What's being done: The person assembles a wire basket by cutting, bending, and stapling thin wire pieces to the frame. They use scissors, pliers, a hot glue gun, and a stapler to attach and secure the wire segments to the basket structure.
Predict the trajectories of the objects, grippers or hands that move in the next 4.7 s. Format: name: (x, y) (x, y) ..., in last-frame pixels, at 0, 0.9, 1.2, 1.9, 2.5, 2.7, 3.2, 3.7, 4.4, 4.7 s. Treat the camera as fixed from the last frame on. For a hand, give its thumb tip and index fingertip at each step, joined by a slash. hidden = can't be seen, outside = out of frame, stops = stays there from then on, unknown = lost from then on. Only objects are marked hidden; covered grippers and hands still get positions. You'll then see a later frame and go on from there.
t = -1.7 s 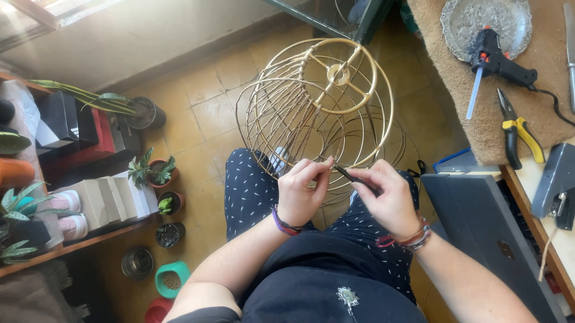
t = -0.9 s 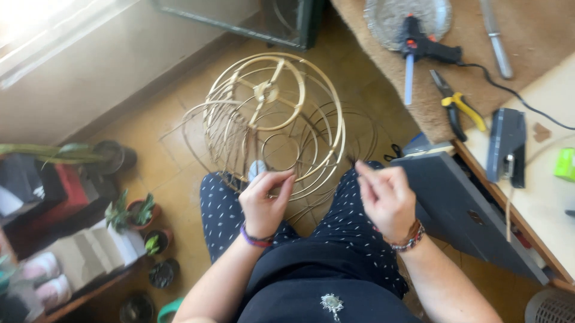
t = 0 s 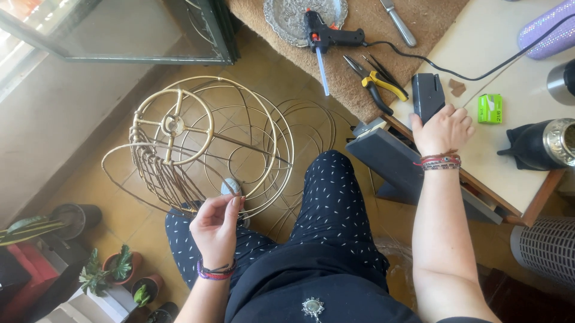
dark gray stapler: (429, 99) (270, 193) (261, 198) (263, 196) (269, 188) (277, 186) (362, 141) (419, 100) (428, 112) (428, 112)
yellow and black pliers: (372, 80) (372, 80) (372, 80) (372, 80) (372, 80) (372, 80) (372, 80) (376, 78) (331, 183) (298, 183)
thin brown wire strand: (237, 194) (215, 215) (210, 217) (213, 216) (215, 212) (218, 213) hidden hidden hidden hidden
left hand: (237, 200)/(236, 199) (214, 220)/(213, 217) (209, 221)/(209, 219) (212, 220)/(213, 218) (212, 217)/(213, 213) (213, 216)/(212, 206) (225, 216)/(223, 204) (383, 109)/(394, 98) (343, 230)/(340, 226) (212, 234)/(215, 229)
right hand: (414, 113)/(449, 112) (276, 205)/(264, 185) (262, 208)/(250, 189) (269, 203)/(253, 188) (277, 197)/(259, 178) (280, 197)/(269, 177) (353, 164)/(354, 155) (409, 117)/(443, 102) (345, 215)/(323, 199) (305, 206)/(287, 202)

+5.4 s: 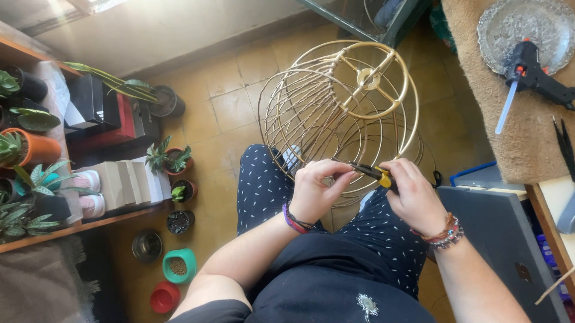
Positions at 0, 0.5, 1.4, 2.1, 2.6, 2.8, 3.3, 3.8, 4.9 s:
yellow and black pliers: (381, 176) (383, 180) (545, 148) (549, 155) stops
black hot glue gun: (531, 74) (531, 74) (531, 74) (531, 74) (531, 74) (531, 74) (531, 74) (519, 71) (463, 185)
small brown paper piece: outside outside outside outside outside (561, 200) (459, 166) (428, 165) (387, 176)
left hand: (355, 172)/(354, 170) (353, 175)/(351, 180) outside outside outside (560, 194)/(552, 187) (456, 167)/(455, 159) (425, 160)/(428, 160) (385, 168)/(375, 185)
right hand: (393, 189)/(380, 166) (401, 188)/(386, 170) (521, 163)/(561, 149) (503, 214)/(515, 211) outside (553, 202)/(542, 210) (469, 162)/(464, 172) (536, 94)/(540, 70) (464, 201)/(470, 178)

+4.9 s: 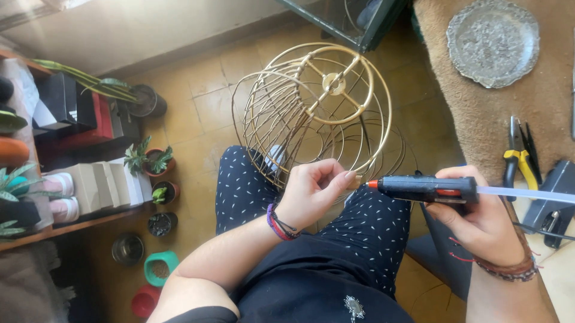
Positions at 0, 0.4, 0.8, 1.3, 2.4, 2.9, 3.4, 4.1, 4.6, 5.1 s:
black hot glue gun: (431, 189) (416, 191) (416, 190) (417, 191) (422, 191) (439, 169) (493, 79) (496, 86) stops
small brown paper piece: (357, 180) (351, 180) (351, 179) (354, 179) (361, 188) (367, 183) (336, 164) (328, 167) stops
left hand: (353, 173)/(345, 190) (350, 173)/(338, 192) (351, 173)/(339, 191) (355, 174)/(341, 192) (361, 183)/(347, 197) (362, 180)/(361, 189) (324, 161)/(328, 171) (320, 158)/(325, 159) (321, 160)/(328, 163) (321, 162)/(326, 165)
right hand: (432, 205)/(438, 182) (419, 204)/(427, 187) (419, 203)/(426, 190) (419, 205)/(427, 191) (425, 204)/(436, 186) (437, 182)/(445, 172) (505, 99)/(513, 62) (331, 177)/(319, 188) stops

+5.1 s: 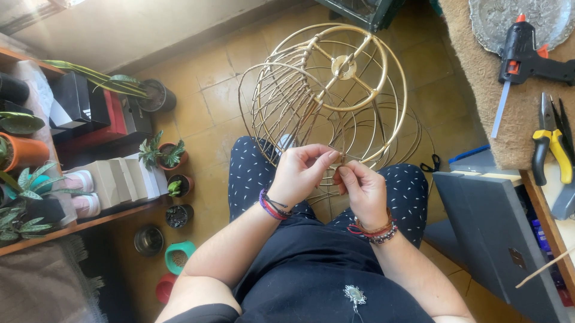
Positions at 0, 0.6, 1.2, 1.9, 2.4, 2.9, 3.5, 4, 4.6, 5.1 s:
small brown paper piece: (340, 160) (339, 161) (337, 163) (343, 162) (343, 161) (342, 147) (349, 172) (356, 171) (353, 170) (359, 167)
thin brown wire strand: (343, 156) (343, 156) (341, 156) (342, 156) (343, 154) (345, 141) (355, 159) stops
left hand: (332, 152)/(338, 154) (333, 154)/(337, 154) (333, 154)/(340, 149) (343, 164)/(341, 154) (340, 160)/(339, 153) (340, 161)/(341, 147) (328, 170)/(342, 155) (352, 171)/(344, 168) (318, 161)/(324, 164) (368, 161)/(361, 162)
right hand: (340, 165)/(334, 182) (341, 164)/(334, 181) (338, 164)/(335, 182) (339, 164)/(335, 182) (341, 168)/(334, 173) (343, 148)/(338, 149) (357, 183)/(356, 182) (357, 185)/(356, 186) (357, 182)/(354, 178) (366, 179)/(359, 179)

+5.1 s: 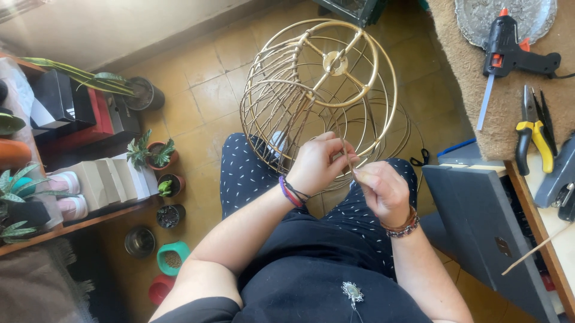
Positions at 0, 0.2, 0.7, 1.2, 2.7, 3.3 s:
small brown paper piece: (349, 161) (348, 166) (349, 164) (349, 167) (362, 166) (361, 155)
thin brown wire strand: (346, 153) (348, 155) (350, 157) (346, 158) (355, 157) (361, 146)
left hand: (357, 155)/(351, 156) (343, 140)/(339, 141) (333, 166)/(332, 162) (348, 164)/(342, 161) (358, 174)/(355, 160) (358, 164)/(359, 149)
right hand: (355, 172)/(349, 173) (358, 176)/(353, 177) (357, 171)/(357, 174) (348, 177)/(347, 178) (380, 167)/(369, 169) (366, 152)/(362, 161)

